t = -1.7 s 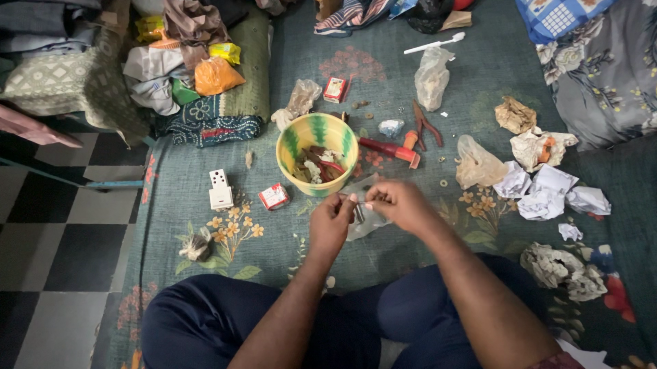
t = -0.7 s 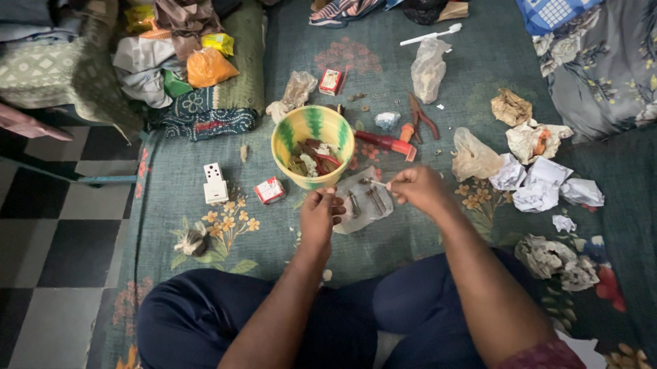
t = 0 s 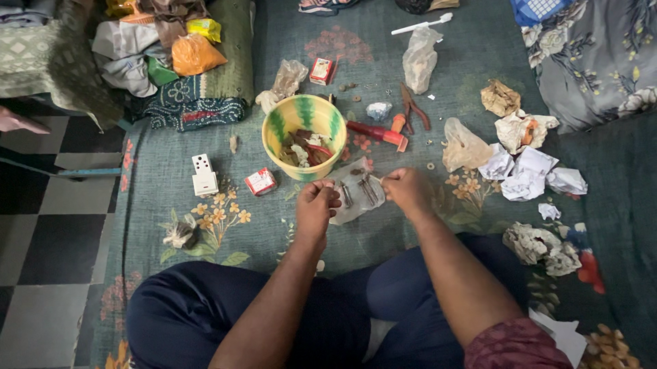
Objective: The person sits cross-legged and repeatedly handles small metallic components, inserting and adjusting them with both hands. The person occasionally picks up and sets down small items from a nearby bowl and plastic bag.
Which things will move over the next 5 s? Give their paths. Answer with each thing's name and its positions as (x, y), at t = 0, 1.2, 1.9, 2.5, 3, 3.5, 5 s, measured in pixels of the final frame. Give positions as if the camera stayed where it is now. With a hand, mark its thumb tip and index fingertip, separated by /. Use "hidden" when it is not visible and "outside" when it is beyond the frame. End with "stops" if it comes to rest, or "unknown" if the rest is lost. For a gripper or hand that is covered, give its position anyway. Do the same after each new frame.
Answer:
long dark metal bolt: (366, 192) hidden (354, 191) stops
left hand: (329, 185)/(332, 184) (325, 185)/(325, 182) (346, 189)/(350, 188) (351, 190)/(352, 188) (351, 190)/(351, 187) (352, 191)/(352, 189) (352, 193)/(351, 193)
right hand: (381, 179)/(382, 183) (349, 206)/(357, 199) (358, 192)/(359, 189) (359, 180)/(354, 177) (362, 188)/(355, 177) (365, 179)/(362, 182) (362, 185)/(359, 184)

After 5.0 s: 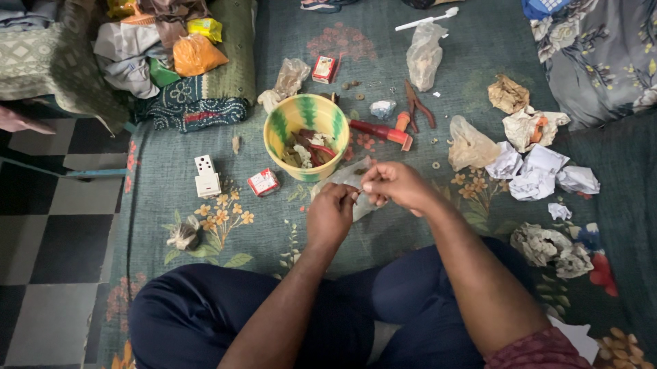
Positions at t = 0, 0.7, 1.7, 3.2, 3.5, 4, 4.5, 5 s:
long dark metal bolt: (361, 190) (358, 186) (360, 176) (361, 179) (360, 182) stops
left hand: (355, 195)/(353, 194) (354, 189)/(352, 189) (347, 183)/(347, 192) (349, 185)/(350, 185) (349, 186)/(350, 188) (348, 184)/(346, 184) stops
right hand: (365, 186)/(362, 185) (365, 181)/(363, 173) (378, 168)/(374, 161) (374, 177)/(370, 169) (373, 182)/(368, 173) (370, 175)/(366, 171) (375, 156)/(365, 171) (369, 176)/(365, 172)

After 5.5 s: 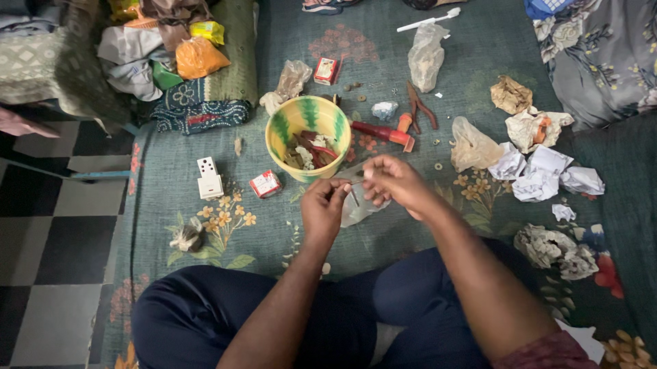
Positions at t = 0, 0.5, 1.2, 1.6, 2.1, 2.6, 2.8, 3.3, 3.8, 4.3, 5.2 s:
right hand: (369, 169)/(364, 171) (378, 159)/(372, 185) (373, 165)/(364, 165) (364, 184)/(361, 178) (372, 165)/(367, 185) (365, 179)/(361, 178) (376, 163)/(364, 176) (369, 182)/(364, 179) (362, 186)/(368, 193) (361, 187)/(360, 178) (357, 185)/(359, 184)

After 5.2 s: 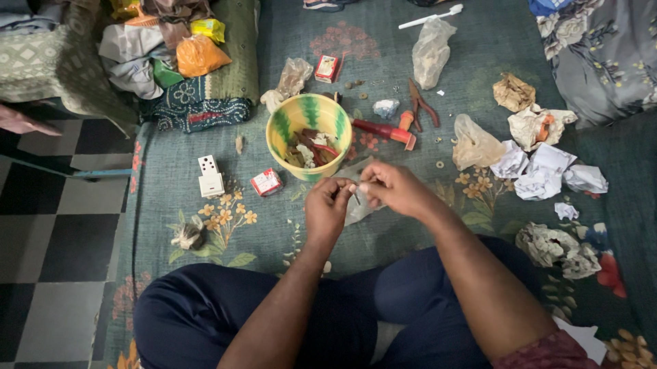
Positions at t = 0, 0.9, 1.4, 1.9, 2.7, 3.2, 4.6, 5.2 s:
right hand: (358, 185)/(360, 184) (366, 181)/(363, 175) (363, 177)/(363, 173) (362, 176)/(362, 181) (362, 178)/(361, 178) (361, 182)/(360, 179) (366, 173)/(362, 182) (367, 190)/(366, 184)

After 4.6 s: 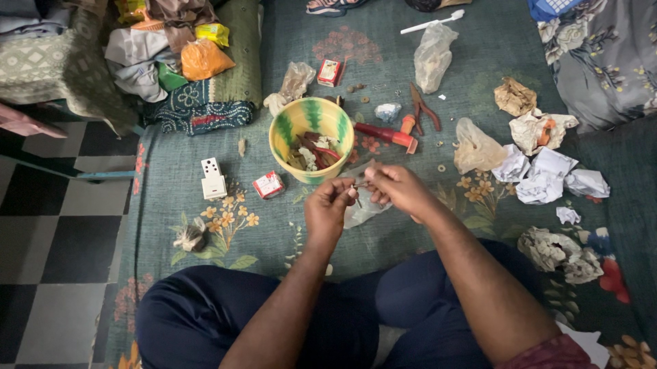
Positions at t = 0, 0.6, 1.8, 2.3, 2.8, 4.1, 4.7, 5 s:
right hand: (368, 174)/(364, 183) (369, 192)/(368, 185) (364, 178)/(369, 193) (367, 185)/(368, 177) (366, 190)/(365, 185) (365, 189)/(364, 181) (362, 182)/(362, 191) (361, 189)/(359, 184)

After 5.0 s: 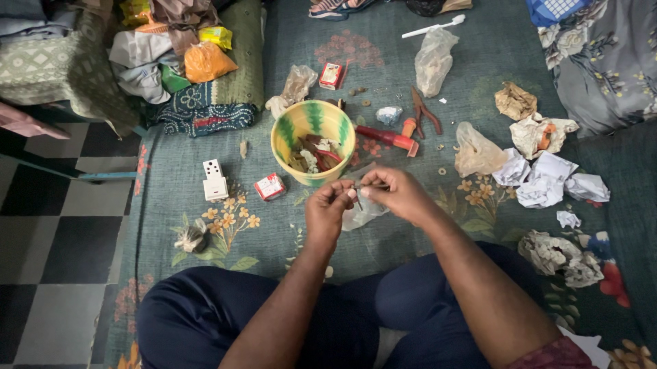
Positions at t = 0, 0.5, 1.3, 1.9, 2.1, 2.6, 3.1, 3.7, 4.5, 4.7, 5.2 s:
right hand: (362, 192)/(360, 186) (364, 179)/(367, 193) (363, 191)/(364, 187) (361, 192)/(361, 187) (366, 183)/(364, 187) (362, 188)/(362, 191) (364, 182)/(365, 193) (368, 179)/(368, 192) (365, 193)/(363, 190) (365, 187)/(367, 200) (362, 190)/(363, 193)

